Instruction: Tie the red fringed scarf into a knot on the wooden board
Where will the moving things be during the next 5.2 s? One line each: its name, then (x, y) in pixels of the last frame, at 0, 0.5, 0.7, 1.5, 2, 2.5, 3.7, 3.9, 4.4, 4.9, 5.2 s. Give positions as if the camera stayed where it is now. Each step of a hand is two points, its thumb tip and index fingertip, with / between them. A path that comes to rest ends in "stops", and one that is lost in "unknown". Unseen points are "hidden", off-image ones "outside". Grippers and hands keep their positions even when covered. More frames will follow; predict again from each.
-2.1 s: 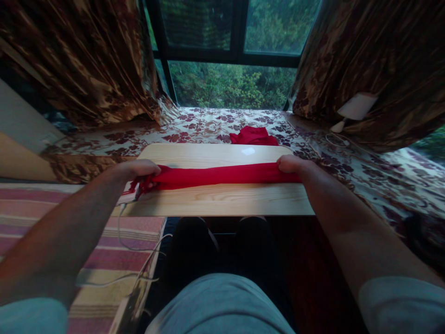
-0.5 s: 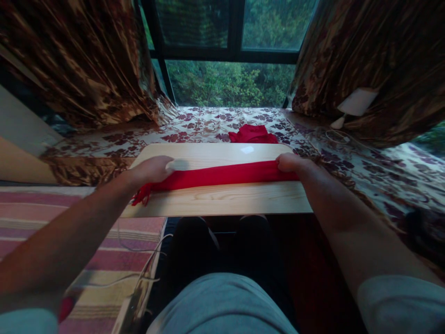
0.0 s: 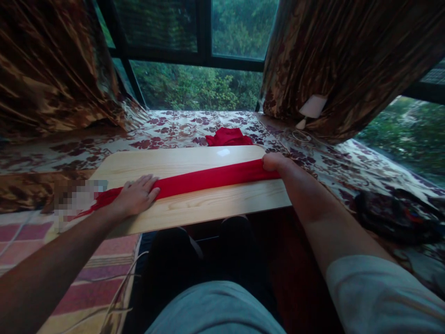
right hand: (264, 168)/(264, 164) (277, 162)/(276, 163) (284, 159)/(284, 161) (275, 183)/(277, 180) (285, 176)/(284, 176) (283, 157)/(283, 158) (269, 165)/(275, 165) unknown

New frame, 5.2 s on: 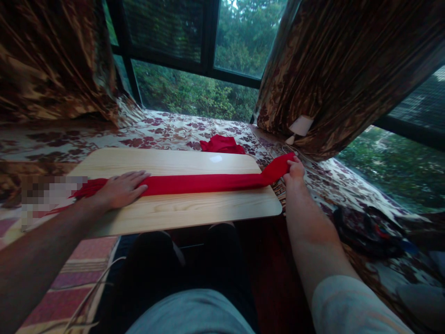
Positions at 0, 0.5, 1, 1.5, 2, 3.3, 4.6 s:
red fringed scarf: (199, 183) (196, 183) (194, 184) (189, 184) (170, 172) (153, 171) (156, 161)
left hand: (145, 184)/(148, 174) (146, 186)/(147, 175) (146, 187)/(147, 175) (145, 185)/(137, 181) (120, 167)/(107, 166) (195, 179)/(197, 168) (190, 168)/(196, 160)
right hand: (286, 159)/(291, 152) (248, 190)/(243, 188) (238, 185)/(239, 188) (218, 194)/(220, 180) (200, 179)/(200, 167) (207, 200)/(205, 201) (213, 168)/(220, 159)

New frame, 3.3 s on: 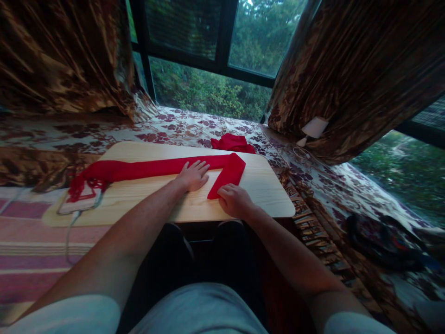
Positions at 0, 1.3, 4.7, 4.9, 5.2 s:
red fringed scarf: (170, 166) (171, 157) (180, 153) (180, 153) (183, 152)
left hand: (209, 176)/(210, 166) (203, 165)/(209, 158) unknown
right hand: (221, 198)/(219, 198) (225, 166)/(232, 158) (229, 180)/(225, 183) (222, 179)/(225, 184) (216, 187)/(218, 190)

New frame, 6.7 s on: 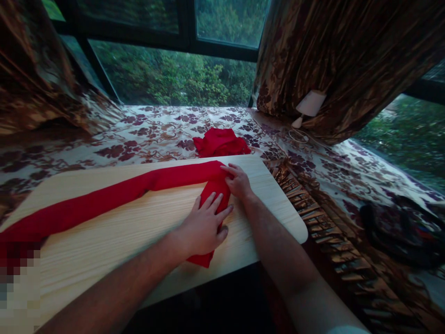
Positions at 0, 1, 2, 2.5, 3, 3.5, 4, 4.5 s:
red fringed scarf: (152, 180) (148, 187) (150, 186) (149, 190) (150, 192) (162, 188) (169, 186) (170, 185)
left hand: (228, 228)/(234, 207) (198, 194)/(200, 179) (192, 191)/(191, 189) (186, 212)/(181, 214) (139, 215)/(141, 213) (93, 215)/(113, 195) (131, 202)/(140, 197) (113, 197)/(108, 192)
right hand: (228, 177)/(221, 168) (225, 174)/(233, 164) (235, 177)/(232, 163) (233, 168)/(223, 159) (220, 185)/(216, 173) (206, 195)/(205, 185) stops

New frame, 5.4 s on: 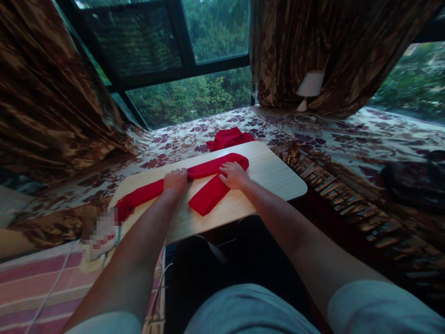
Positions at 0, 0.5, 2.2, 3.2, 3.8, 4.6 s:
red fringed scarf: (197, 171) (199, 170) (202, 162) (208, 173) (214, 181) (215, 182)
left hand: (186, 176)/(185, 174) (189, 174)/(187, 170) (191, 156)/(193, 150) unknown
right hand: (219, 175)/(218, 169) (220, 175)/(218, 169) (192, 171)/(190, 171) (208, 179)/(208, 180) (233, 190)/(232, 189) unknown

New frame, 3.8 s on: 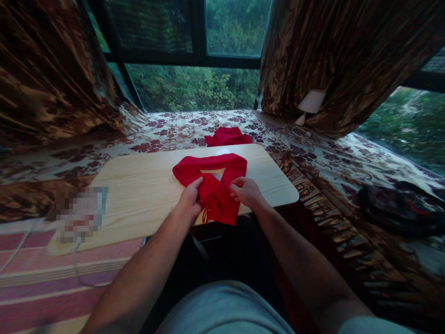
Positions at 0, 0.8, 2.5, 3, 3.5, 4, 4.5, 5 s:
left hand: (205, 179)/(210, 177) (201, 181)/(208, 176) (208, 176)/(216, 174) (213, 184)/(211, 183) (198, 178)/(198, 173) (192, 190)/(187, 186) (201, 183)/(202, 175) (199, 184)/(205, 183)

